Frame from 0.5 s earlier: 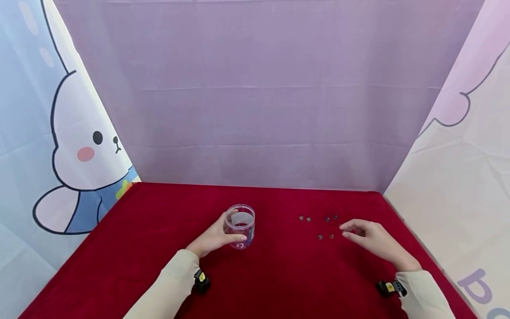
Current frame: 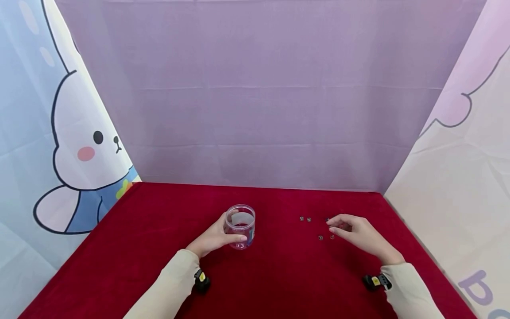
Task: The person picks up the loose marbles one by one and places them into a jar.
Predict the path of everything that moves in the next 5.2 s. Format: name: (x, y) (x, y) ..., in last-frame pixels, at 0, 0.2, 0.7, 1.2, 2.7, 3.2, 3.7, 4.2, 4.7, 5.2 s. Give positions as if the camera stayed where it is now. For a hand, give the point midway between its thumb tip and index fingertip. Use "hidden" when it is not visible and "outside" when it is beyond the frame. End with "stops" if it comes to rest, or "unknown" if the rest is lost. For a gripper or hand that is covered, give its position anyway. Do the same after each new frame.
clear glass marble: (331, 226) (324, 224) (310, 220) (295, 218) (255, 214) (249, 213) hidden hidden hidden hidden
right hand: (328, 230) (322, 228) (307, 223) (292, 221) (252, 217) (246, 216) (245, 215) (246, 215) (253, 217) (262, 219)

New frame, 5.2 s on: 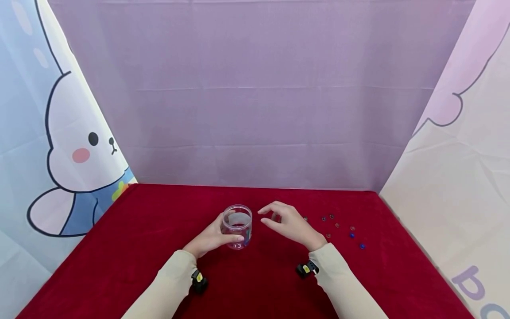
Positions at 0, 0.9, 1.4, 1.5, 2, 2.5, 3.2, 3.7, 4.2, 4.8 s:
right hand: (259, 219) (288, 225) (304, 226) (308, 226) (327, 230) (343, 235) (358, 239) (359, 246) stops

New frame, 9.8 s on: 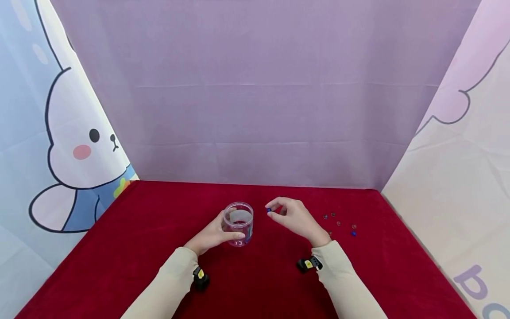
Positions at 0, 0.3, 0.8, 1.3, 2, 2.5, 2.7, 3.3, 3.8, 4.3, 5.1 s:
blue glass marble: (269, 210) (259, 212) (248, 215) (241, 216) (242, 230) (243, 241) stops
right hand: (266, 212) (257, 214) (245, 219) (238, 219) (240, 216) (249, 215) (254, 215) (275, 215) (294, 218) (313, 220) (333, 223)

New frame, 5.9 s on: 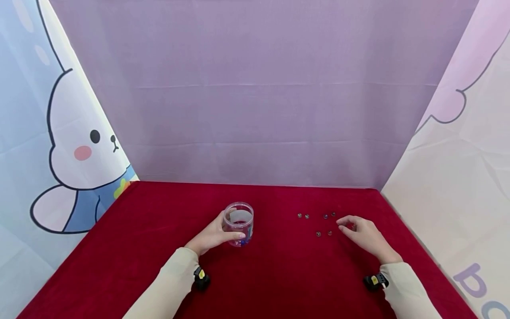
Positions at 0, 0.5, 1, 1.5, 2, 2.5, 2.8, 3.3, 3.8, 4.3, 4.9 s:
clear glass marble: (330, 233) (330, 233) (330, 233) (329, 232) (329, 232) (329, 231) (330, 230) (330, 227) (330, 224) (327, 221) (315, 220)
right hand: (338, 226) (331, 230) (328, 233) (327, 235) (328, 236) (328, 234) (329, 233) (329, 229) (328, 226) (325, 224) (314, 223)

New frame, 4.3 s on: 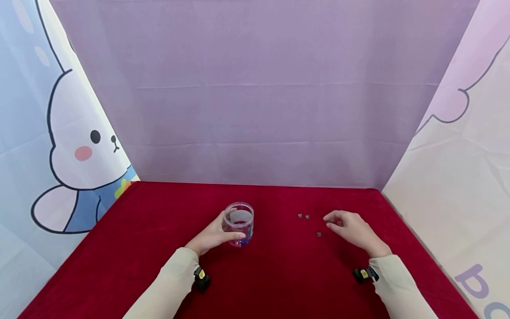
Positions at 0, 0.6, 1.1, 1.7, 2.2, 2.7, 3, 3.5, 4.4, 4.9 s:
clear glass marble: (327, 222) (315, 221) (301, 218) (281, 213) (262, 212) (252, 213) (249, 212) (246, 210) hidden hidden
right hand: (325, 224) (314, 223) (300, 221) (279, 217) (260, 215) (249, 216) (246, 215) (243, 212) (245, 212) (252, 213)

